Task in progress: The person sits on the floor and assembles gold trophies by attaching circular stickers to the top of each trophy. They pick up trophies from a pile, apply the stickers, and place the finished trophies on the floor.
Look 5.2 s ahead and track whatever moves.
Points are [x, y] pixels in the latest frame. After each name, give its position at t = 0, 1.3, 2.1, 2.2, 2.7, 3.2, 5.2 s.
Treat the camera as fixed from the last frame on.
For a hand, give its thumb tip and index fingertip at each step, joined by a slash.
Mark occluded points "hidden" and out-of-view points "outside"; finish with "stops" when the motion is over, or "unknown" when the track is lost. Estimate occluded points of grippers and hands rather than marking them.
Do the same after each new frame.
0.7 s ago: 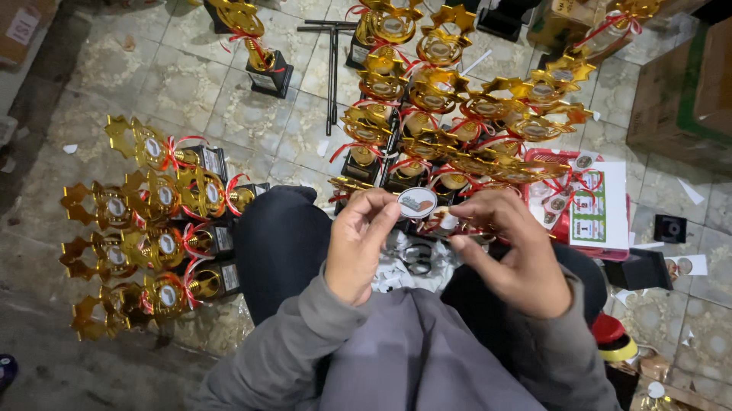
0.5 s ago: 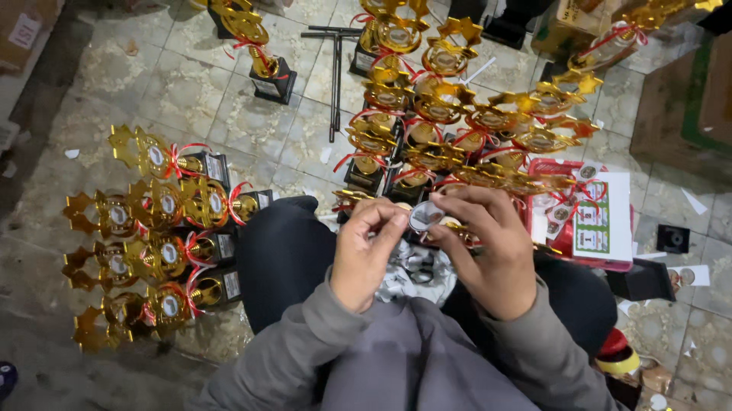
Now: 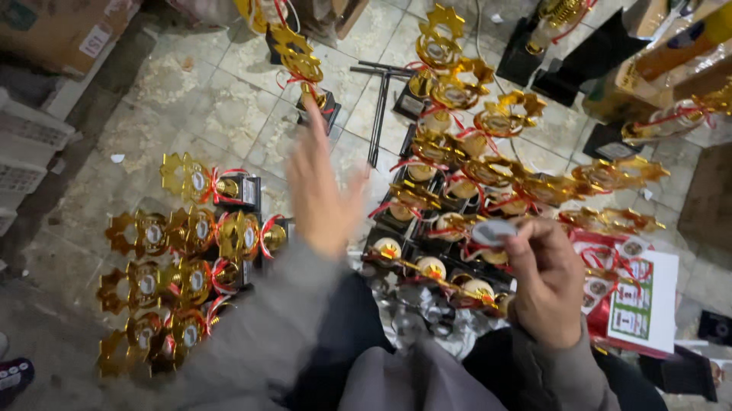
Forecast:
round white logo sticker: [493, 233] [665, 354] [565, 341] [560, 337] [550, 333] [543, 332] hidden
gold star trophy with ribbon and black base: [307, 83] [519, 286] [523, 353] [518, 347] [510, 343] [506, 342] [271, 155]
left hand: [360, 157]/[311, 105] [665, 171]/[625, 175] [634, 274]/[625, 259] [628, 272]/[619, 264] [612, 266]/[600, 253] [599, 263]/[590, 249] [231, 107]/[227, 110]
right hand: [512, 239]/[511, 245] [698, 388]/[697, 379] [588, 344]/[595, 342] [583, 339]/[589, 340] [573, 334]/[580, 335] [567, 334]/[571, 332] outside

